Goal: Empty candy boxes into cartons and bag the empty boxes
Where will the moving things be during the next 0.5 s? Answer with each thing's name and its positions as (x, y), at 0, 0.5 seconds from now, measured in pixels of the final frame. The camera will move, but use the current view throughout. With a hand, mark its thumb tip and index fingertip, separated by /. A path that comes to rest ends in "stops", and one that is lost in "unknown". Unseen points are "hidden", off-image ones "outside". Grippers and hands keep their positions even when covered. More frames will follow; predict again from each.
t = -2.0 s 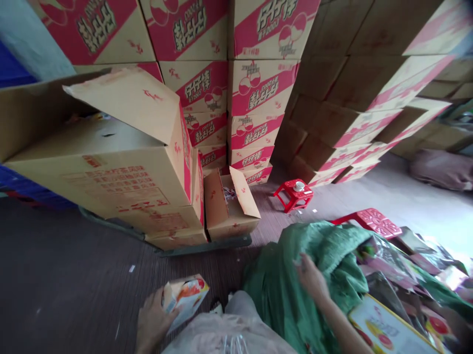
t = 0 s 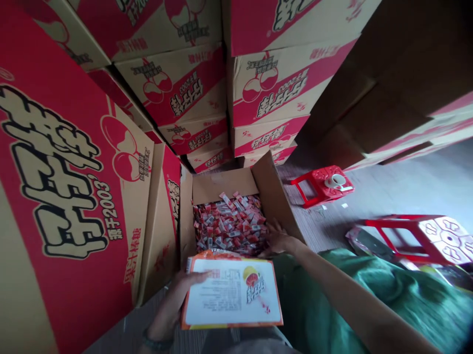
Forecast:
right hand: (264, 257)/(261, 237) (271, 234)/(273, 226)

